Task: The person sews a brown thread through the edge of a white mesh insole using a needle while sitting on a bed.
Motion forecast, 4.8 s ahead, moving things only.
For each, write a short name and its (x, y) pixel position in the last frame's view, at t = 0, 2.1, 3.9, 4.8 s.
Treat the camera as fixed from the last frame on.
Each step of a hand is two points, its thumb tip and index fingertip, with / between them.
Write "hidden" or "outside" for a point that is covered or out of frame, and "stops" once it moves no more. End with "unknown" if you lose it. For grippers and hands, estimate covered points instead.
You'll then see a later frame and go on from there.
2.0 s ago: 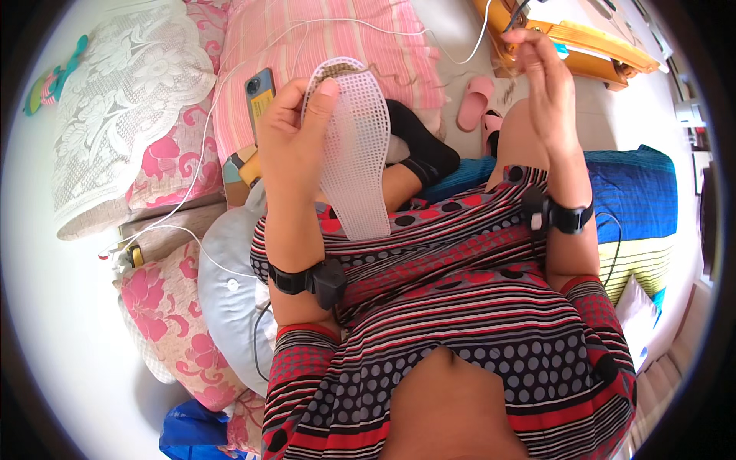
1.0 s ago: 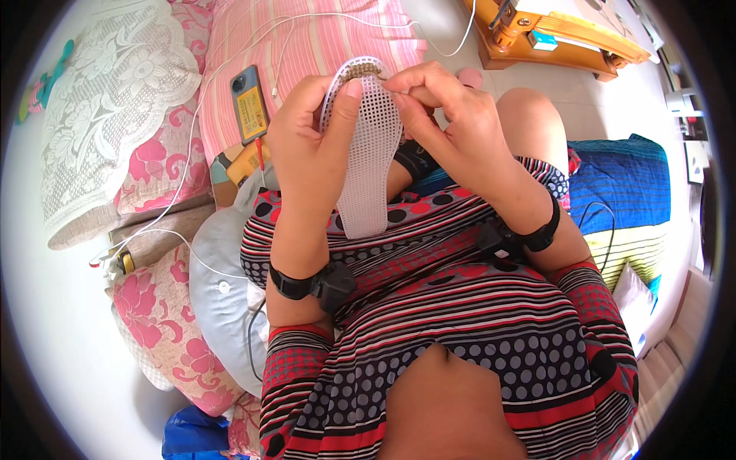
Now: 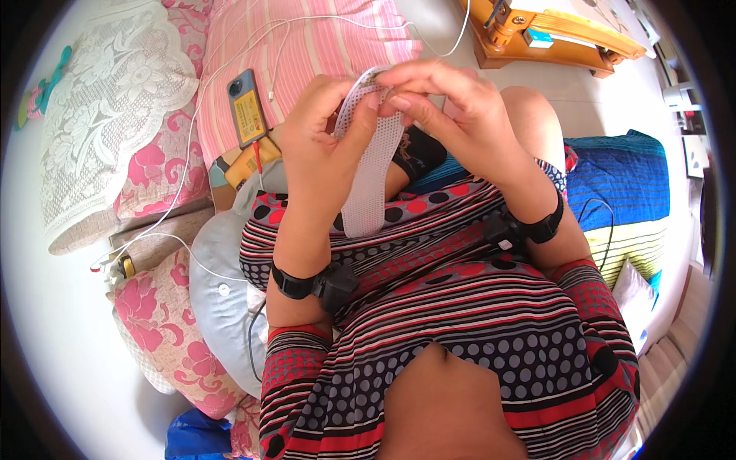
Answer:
white mesh insole: (373, 149) (560, 161) (463, 188) (396, 95)
brown thread: (373, 85) (623, 129) (499, 122) (402, 35)
left hand: (375, 104)/(371, 95) (509, 196)/(510, 163) (444, 118)/(458, 106) (369, 76)/(369, 63)

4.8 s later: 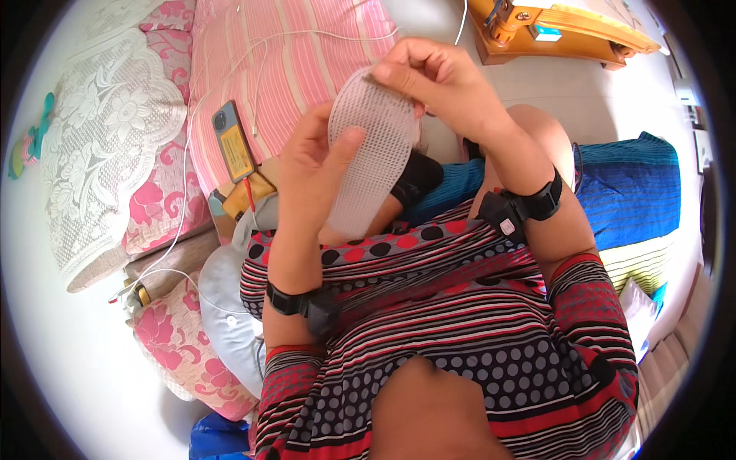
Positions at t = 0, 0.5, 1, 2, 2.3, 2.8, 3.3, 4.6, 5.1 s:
white mesh insole: (370, 152) (372, 164) (348, 173) (318, 190) (308, 192) (253, 187) (235, 184) (348, 188) (341, 190)
brown thread: (373, 78) (380, 108) (369, 88) (316, 127) (320, 122) (334, 37) (370, 52) (344, 112) (329, 114)
left hand: (340, 129)/(341, 110) (346, 137)/(358, 121) (315, 132)/(319, 121) (294, 147)/(294, 138) (285, 149)/(286, 141) (207, 142)/(208, 150) (182, 154)/(184, 153) (332, 139)/(341, 139) (314, 140)/(321, 132)
right hand: (381, 75)/(387, 89) (379, 114)/(358, 101) (398, 82)/(397, 80) (330, 140)/(340, 129) (338, 123)/(352, 123) (594, 10)/(594, 39) (651, 65)/(649, 75) (362, 106)/(348, 111) (357, 133)/(348, 136)

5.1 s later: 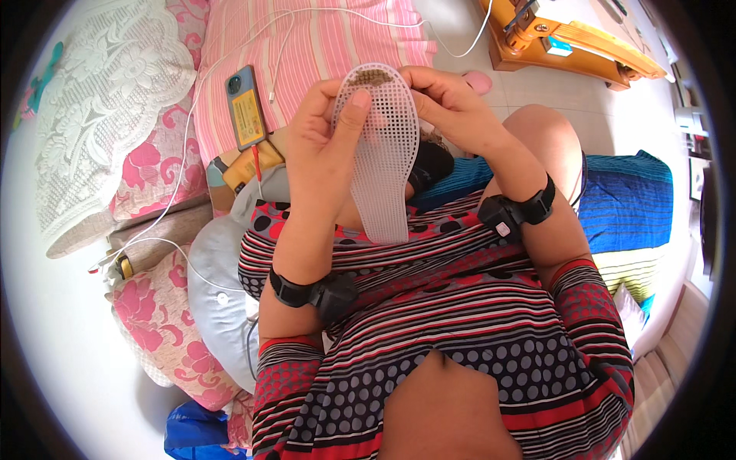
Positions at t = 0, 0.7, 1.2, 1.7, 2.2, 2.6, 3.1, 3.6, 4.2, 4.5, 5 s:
white mesh insole: (381, 149) (398, 160) (378, 155) (377, 155) (380, 158) (382, 159) (383, 159) (382, 155) (341, 229) (338, 233) (348, 226)
brown thread: (373, 77) (398, 94) (374, 88) (369, 85) (374, 89) (376, 90) (376, 90) (369, 86) (311, 108) (315, 109) (341, 97)
left hand: (362, 94)/(366, 90) (387, 112)/(399, 102) (359, 106)/(362, 96) (358, 105)/(367, 105) (362, 108)/(372, 109) (364, 108)/(377, 107) (364, 108)/(378, 105) (359, 107)/(378, 91) (321, 121)/(303, 156) (318, 121)/(300, 171) (330, 105)/(330, 150)
right hand: (399, 98)/(387, 102) (396, 105)/(385, 93) (411, 87)/(411, 64) (400, 106)/(393, 93) (399, 107)/(389, 94) (400, 107)/(390, 94) (399, 107)/(389, 95) (397, 106)/(388, 92) (381, 131)/(364, 110) (376, 138)/(357, 114) (387, 121)/(366, 102)

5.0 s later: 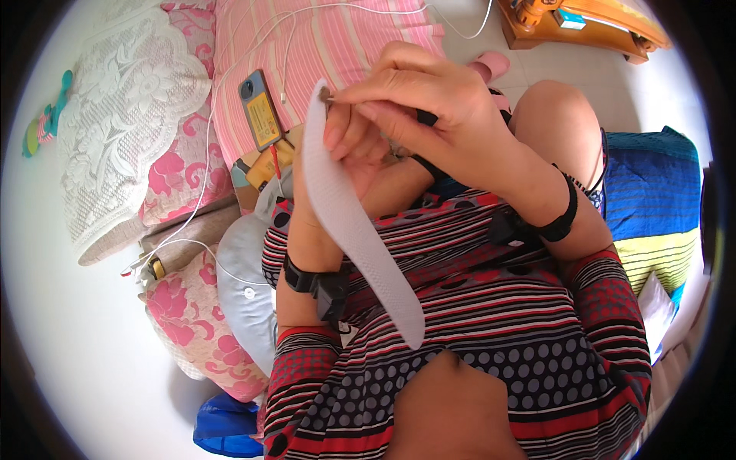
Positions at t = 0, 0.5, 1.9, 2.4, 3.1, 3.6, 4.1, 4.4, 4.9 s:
white mesh insole: (347, 219) (393, 181) (380, 147) (349, 140) (374, 148) (391, 151) (427, 160) (439, 171) (405, 149)
brown thread: (325, 94) (350, 73) (386, 90) (522, 32) (365, 84) (354, 80) (395, 100) (405, 76) (383, 89)
left hand: (319, 102)/(324, 146) (326, 88)/(359, 85) (325, 86)/(327, 90) (291, 88)/(294, 100) (354, 111)/(344, 96) (375, 110)/(328, 59) (423, 137)/(372, 65) (442, 152)/(380, 66) (377, 114)/(265, 68)
right hand: (377, 111)/(349, 95) (381, 85)/(364, 75) (544, 37)/(524, 42) unknown

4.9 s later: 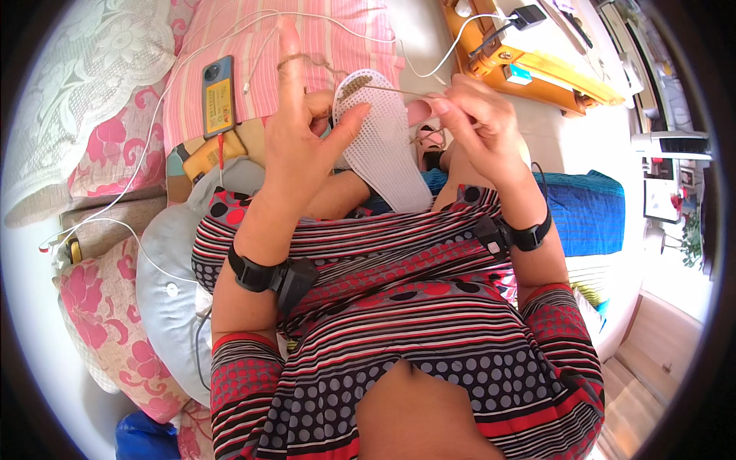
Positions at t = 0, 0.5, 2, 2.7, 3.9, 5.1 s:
white mesh insole: (378, 143) (366, 146) (339, 153) (337, 151) (363, 160) (351, 150)
brown thread: (374, 87) (493, 90) (385, 94) (373, 88) (390, 125) (327, 84)
left hand: (358, 110)/(278, 37) (349, 110)/(342, 87) (345, 96)/(344, 101) (344, 101)/(343, 101) (374, 123)/(374, 111) (324, 102)/(340, 78)
right hand: (437, 108)/(448, 117) (611, 116)/(603, 138) (413, 126)/(413, 112) (396, 115)/(400, 108) (399, 91)/(382, 94) (627, 179)/(626, 179)

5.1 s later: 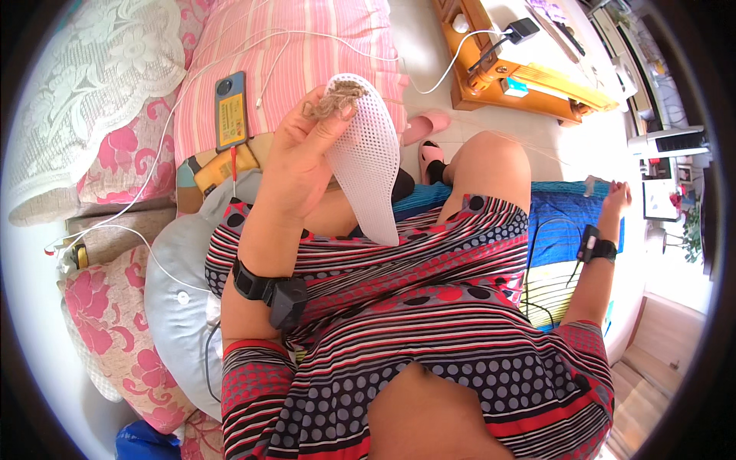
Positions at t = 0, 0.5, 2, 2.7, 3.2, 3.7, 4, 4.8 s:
white mesh insole: (368, 159) (368, 161) (354, 184) (357, 189) (358, 190) (360, 193) stops
brown thread: (336, 101) (342, 105) (368, 101) (371, 110) stops
left hand: (344, 115)/(357, 94) (349, 118)/(358, 101) (354, 120)/(367, 114) (365, 125)/(372, 125) (366, 125)/(372, 126) (364, 125)/(375, 121) (363, 125)/(374, 120) (357, 121)/(373, 115)
right hand: (623, 181)/(622, 181) (380, 134)/(371, 112) (422, 110)/(419, 96) (393, 124)/(391, 114) stops

